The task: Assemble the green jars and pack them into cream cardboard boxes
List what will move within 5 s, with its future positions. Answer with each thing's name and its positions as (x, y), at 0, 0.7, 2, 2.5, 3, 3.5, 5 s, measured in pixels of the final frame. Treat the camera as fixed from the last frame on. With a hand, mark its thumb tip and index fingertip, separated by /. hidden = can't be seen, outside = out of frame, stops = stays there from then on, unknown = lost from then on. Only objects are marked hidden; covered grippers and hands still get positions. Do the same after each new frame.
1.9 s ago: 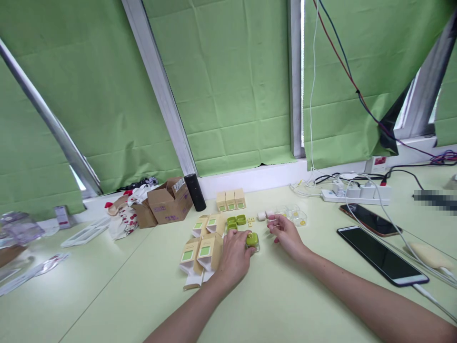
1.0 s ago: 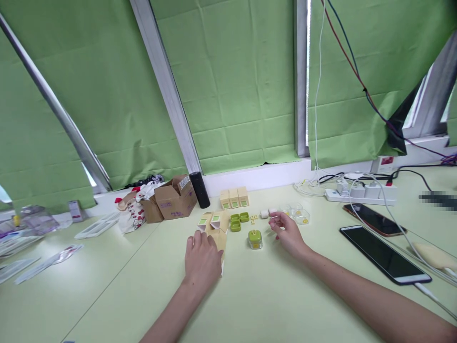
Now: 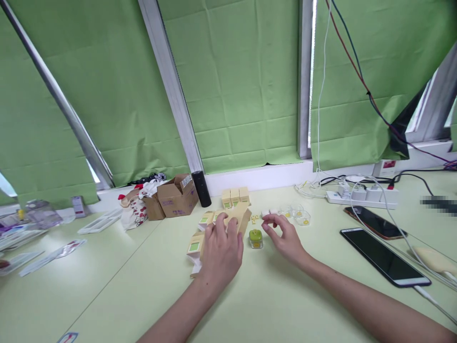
cream cardboard box with green label: (236, 219) (267, 213) (250, 230) (240, 213) (248, 214) (253, 218) (253, 217)
left hand: (235, 233)/(238, 221) (252, 223)/(251, 204) (255, 236)/(246, 218) (245, 226)/(235, 210) (244, 221)/(235, 210) (246, 222)/(239, 217) (253, 229)/(249, 219)
right hand: (265, 225)/(262, 221) (267, 222)/(264, 208) (273, 226)/(266, 211) (271, 229)/(264, 214) (272, 231)/(263, 216) (269, 232)/(259, 220) (266, 233)/(259, 220)

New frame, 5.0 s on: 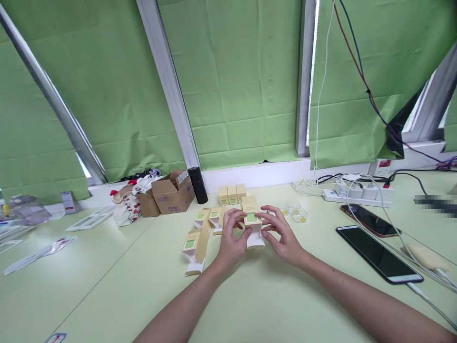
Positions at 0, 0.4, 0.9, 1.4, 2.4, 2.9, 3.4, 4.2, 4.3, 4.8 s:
left hand: (250, 227)/(246, 217) (250, 228)/(247, 217) (252, 229)/(249, 218) (262, 245)/(251, 210) (250, 230)/(245, 215) unknown

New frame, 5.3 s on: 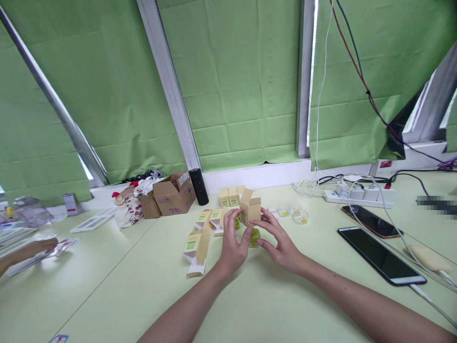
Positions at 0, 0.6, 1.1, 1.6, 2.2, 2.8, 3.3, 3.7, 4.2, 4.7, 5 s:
cream cardboard box with green label: (251, 209) (240, 210) (240, 218) (251, 232) (251, 234) (254, 235) (257, 239) (259, 241) stops
small clear jar with green lid: (254, 237) (254, 237) (260, 232) (266, 229) (266, 229) (267, 228) (264, 208) (261, 216) (259, 224) (259, 232) (259, 234)
left hand: (249, 227)/(243, 212) (241, 218)/(233, 212) (241, 224)/(234, 215) (250, 238)/(244, 222) (243, 225)/(242, 217) (245, 233)/(243, 218) (247, 236)/(248, 220) (250, 237)/(251, 221) stops
right hand: (258, 239)/(250, 223) (263, 237)/(251, 227) (267, 238)/(261, 226) (272, 234)/(267, 224) (271, 234)/(266, 225) (271, 232)/(267, 224) (270, 214)/(269, 203) (267, 220)/(263, 209) (266, 227)/(261, 217) (266, 238)/(260, 230) (262, 228)/(259, 233)

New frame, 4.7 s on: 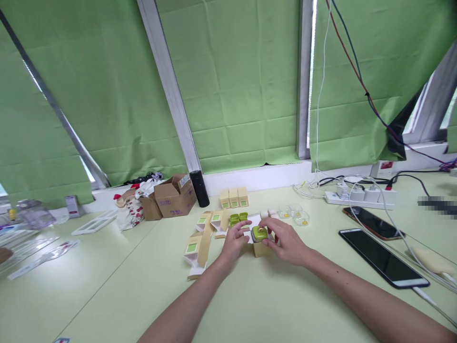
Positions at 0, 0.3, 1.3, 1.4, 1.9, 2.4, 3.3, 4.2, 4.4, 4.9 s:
left hand: (250, 241)/(252, 223) (250, 241)/(252, 224) (251, 241)/(253, 224) (252, 241)/(253, 224) (249, 232)/(252, 224) (253, 236)/(252, 224) (259, 233)/(252, 225) stops
right hand: (267, 240)/(261, 232) (263, 230)/(260, 236) (259, 234)/(257, 240) (260, 233)/(258, 239) (269, 225)/(268, 222) (273, 230)/(269, 221) (270, 230)/(269, 221) (262, 230)/(265, 223) stops

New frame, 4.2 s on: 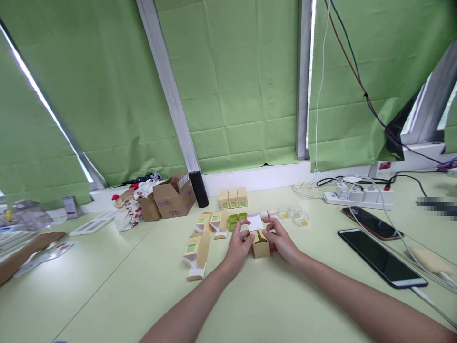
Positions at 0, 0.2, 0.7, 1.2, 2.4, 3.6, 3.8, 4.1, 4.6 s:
cream cardboard box with green label: (261, 245) (261, 245) (260, 245) (260, 245) (261, 245) (260, 244) (259, 242) (258, 239) (259, 235)
left hand: (258, 233)/(250, 225) (257, 233)/(247, 225) (258, 233)/(250, 227) (258, 232)/(250, 231) (256, 231)/(252, 230) (260, 238)/(253, 230) (256, 234)/(250, 229) (250, 233)/(248, 227) (245, 234)/(245, 227)
right hand: (262, 230)/(265, 223) (261, 231)/(264, 224) (260, 231)/(263, 224) (260, 231)/(263, 225) (268, 237)/(263, 239) (271, 243)/(267, 248) (271, 237)/(264, 236) (269, 234)/(267, 229) (273, 230)/(269, 224)

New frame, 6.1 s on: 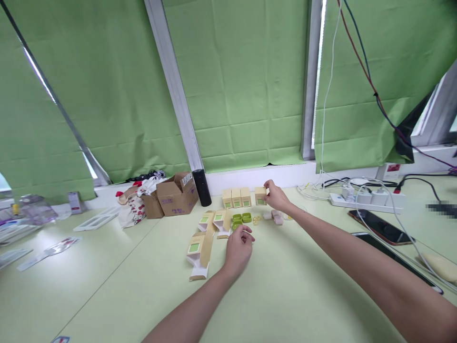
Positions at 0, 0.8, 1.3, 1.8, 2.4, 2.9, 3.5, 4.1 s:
left hand: (250, 238)/(251, 234) (250, 239)/(252, 235) (250, 239)/(253, 235) (251, 240)/(253, 235) (250, 240)/(255, 238) (253, 241)/(257, 240) (241, 232)/(247, 232) (233, 233)/(239, 237)
right hand: (266, 197)/(264, 187) (260, 205)/(261, 203) unknown

